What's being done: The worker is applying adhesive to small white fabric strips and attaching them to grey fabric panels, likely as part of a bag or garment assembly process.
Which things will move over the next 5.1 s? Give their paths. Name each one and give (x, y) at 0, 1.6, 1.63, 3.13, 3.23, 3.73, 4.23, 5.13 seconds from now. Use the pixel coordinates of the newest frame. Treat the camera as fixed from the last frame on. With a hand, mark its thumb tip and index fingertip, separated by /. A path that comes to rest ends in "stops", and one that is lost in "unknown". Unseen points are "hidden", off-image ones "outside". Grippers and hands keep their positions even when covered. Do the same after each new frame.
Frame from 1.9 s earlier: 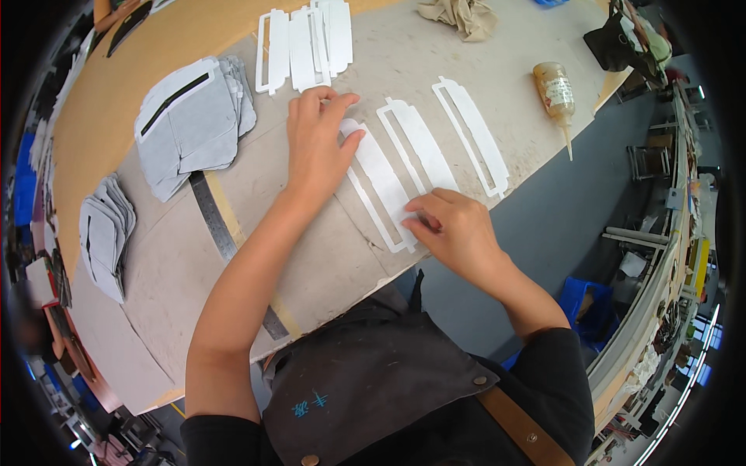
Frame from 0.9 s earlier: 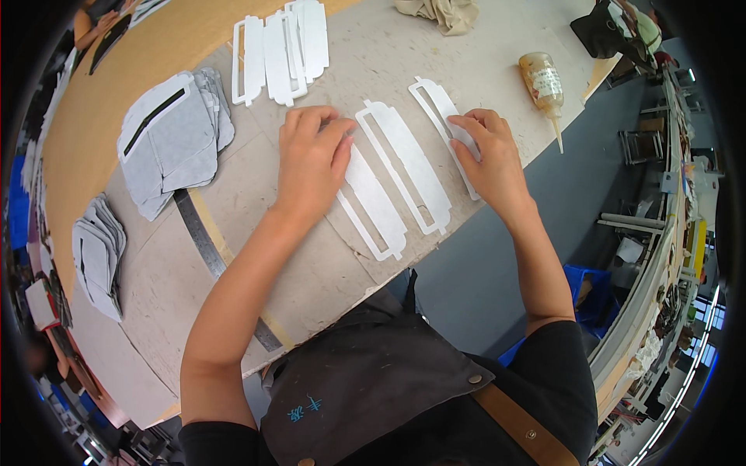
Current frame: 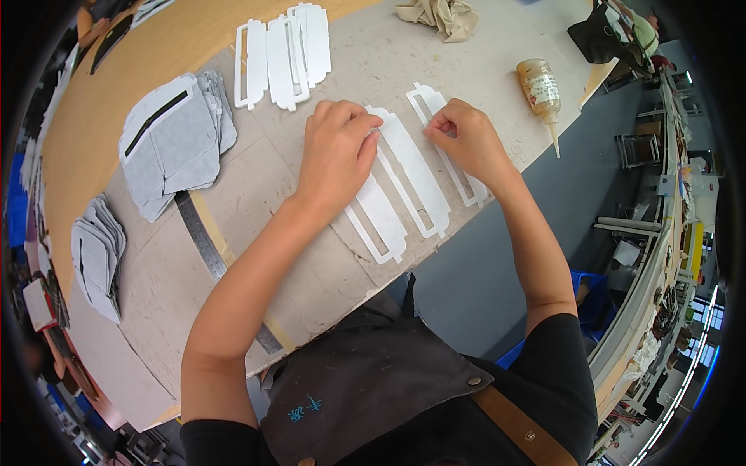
white slotted fabric strip: (449, 146) (450, 136) (450, 136) (433, 126) (445, 127) (440, 147) stops
glue squeeze bottle: (540, 90) (540, 90) (540, 90) (540, 90) (540, 90) (537, 86) (541, 26) (517, 3)
left hand: (371, 137)/(377, 127) (421, 90)/(414, 72) (419, 91)/(413, 72) (406, 259)/(382, 181) (411, 273)/(393, 200) (344, 262)/(342, 227) (338, 157)/(345, 136) (437, 3)/outside
right hand: (429, 132)/(436, 130) (472, 163)/(473, 140) (471, 162)/(472, 140) (407, 183)/(397, 127) (412, 194)/(402, 141) (529, 79)/(555, 69) (546, 16)/(550, 14) outside

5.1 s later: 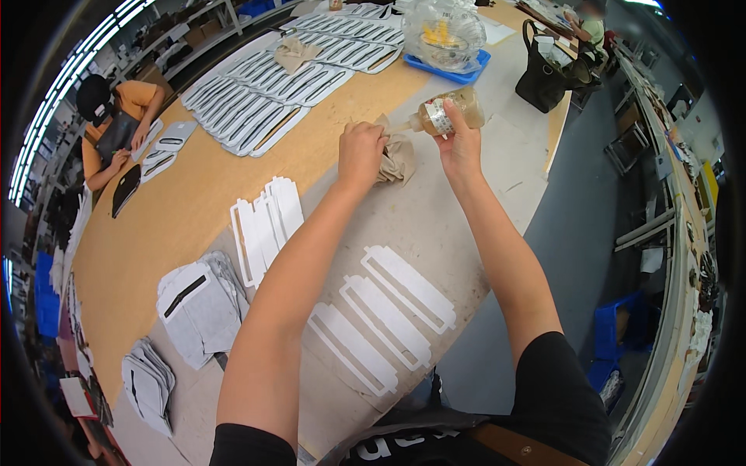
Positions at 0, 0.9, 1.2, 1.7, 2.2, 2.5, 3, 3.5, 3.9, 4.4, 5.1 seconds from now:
glue squeeze bottle: (446, 113) (461, 126) (493, 134) (428, 206) (352, 244) (343, 247) (332, 247) (335, 251) (360, 274) (401, 306) (349, 258)
crumpled beige rag: (393, 154) (403, 190) (365, 163) (344, 196) stops
left hand: (384, 139)/(381, 135) (388, 158)/(375, 163) (340, 139)/(338, 143) (308, 293)/(309, 311) (386, 410)/(370, 390) (400, 415)/(376, 388) (400, 416)/(378, 388) (399, 416)/(378, 389) stops
right hand: (446, 101)/(451, 96) (479, 108)/(467, 105) (510, 122)/(497, 117) (453, 184)/(428, 174) (355, 236)/(354, 211) (345, 237)/(347, 213) (333, 232)/(337, 216) (337, 239)/(339, 218) (362, 265)/(359, 244) (399, 305)/(395, 275) (353, 247)/(354, 219)

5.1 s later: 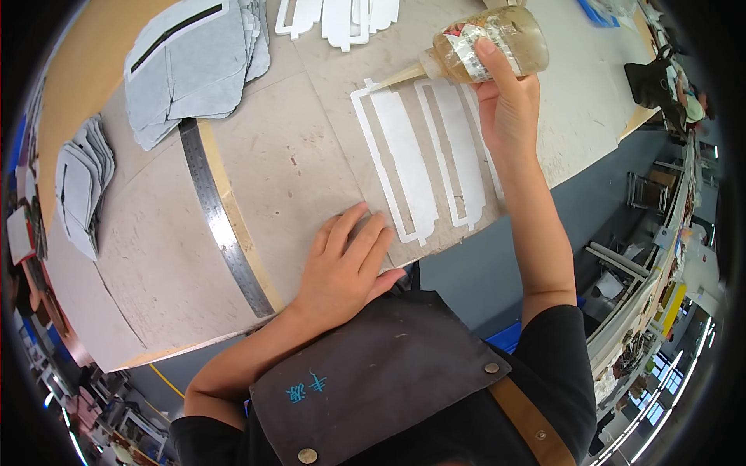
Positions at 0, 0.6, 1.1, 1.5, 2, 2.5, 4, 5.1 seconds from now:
glue squeeze bottle: (486, 48) (466, 53) (480, 127) (498, 163) (520, 104) (502, 57) (522, 45) (535, 152)
left hand: (392, 271)/(385, 232) (394, 273)/(388, 233) (390, 266)/(383, 227) (384, 265)/(383, 226) (388, 266)/(381, 226) (389, 270)/(383, 229) (383, 272)/(379, 231) (373, 264)/(375, 226)
right hand: (484, 42)/(482, 22) (454, 48)/(454, 35) (469, 131)/(467, 101) (487, 170)/(486, 138) (520, 106)/(510, 79) (497, 51)/(495, 34) (513, 35)/(517, 25) (528, 152)/(525, 126)

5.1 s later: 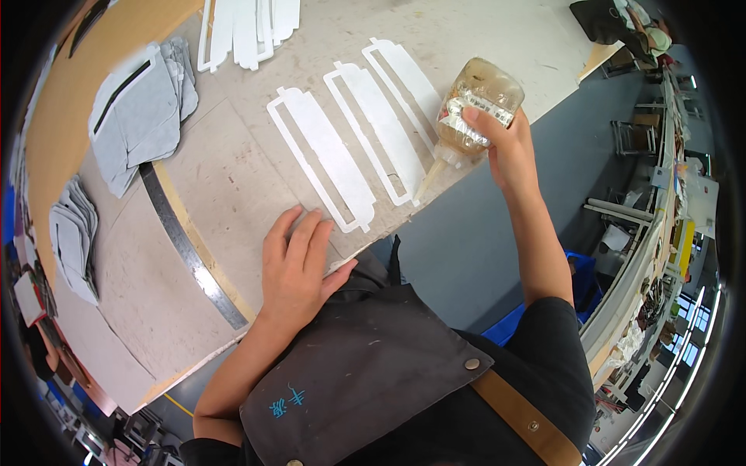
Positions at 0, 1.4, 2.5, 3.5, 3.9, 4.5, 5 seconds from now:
glue squeeze bottle: (478, 110) (456, 40) (457, 30) (429, 22) (447, 56) (475, 117) (483, 102)
left hand: (341, 262)/(328, 223) (360, 248)/(340, 211) (351, 266)/(337, 227) unknown
right hand: (466, 110)/(464, 87) (473, 34)/(447, 24) (457, 22)/(450, 14) (419, 16)/(421, 6) (436, 52)/(434, 39) (468, 116)/(460, 93) (478, 103)/(464, 80)

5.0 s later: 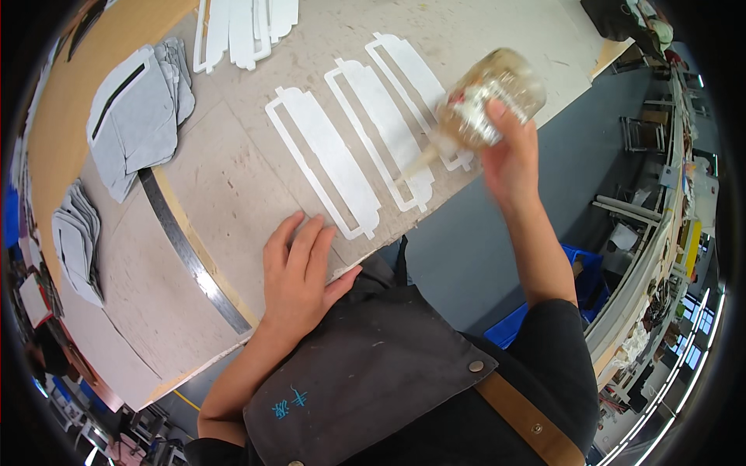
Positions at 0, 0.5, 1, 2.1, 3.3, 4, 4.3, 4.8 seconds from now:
glue squeeze bottle: (490, 103) (468, 16) (495, 65) outside (525, 88) (483, 5) (466, 1) (474, 16)
right hand: (485, 104)/(470, 79) (470, 10)/outside (493, 56)/(481, 45) outside (524, 80)/(512, 67) outside outside (468, 5)/outside

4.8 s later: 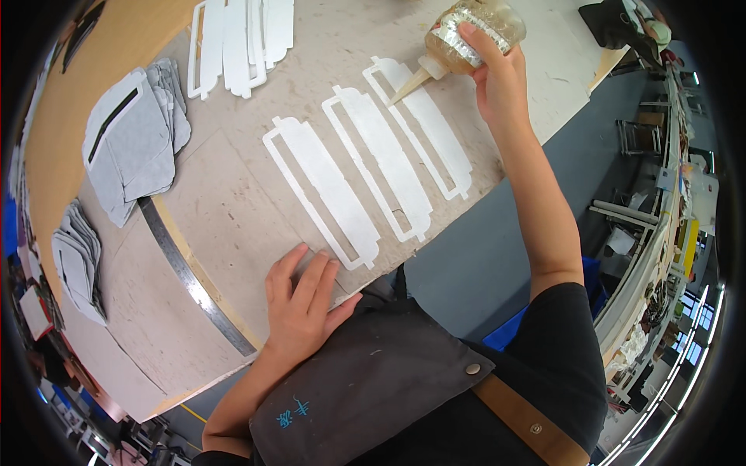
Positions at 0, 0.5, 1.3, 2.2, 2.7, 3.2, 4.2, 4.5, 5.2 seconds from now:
glue squeeze bottle: (472, 35) (504, 74) (534, 120) (496, 27) (528, 70) (540, 106) (530, 83) stops
left hand: (347, 295)/(333, 264) (338, 292)/(330, 260) (337, 290)/(325, 259) (342, 296)/(329, 265) (340, 292)/(327, 262) (339, 291)/(325, 259) (349, 284)/(330, 262) (286, 312)/(277, 315) (114, 271)/(106, 278)
right hand: (467, 25)/(465, 13) (496, 64)/(487, 50) (525, 116)/(518, 93) (486, 15)/(493, 4) (518, 60)/(515, 47) (535, 95)/(527, 81) (354, 234)/(340, 213) (332, 223)/(313, 215) (243, 226)/(243, 220)

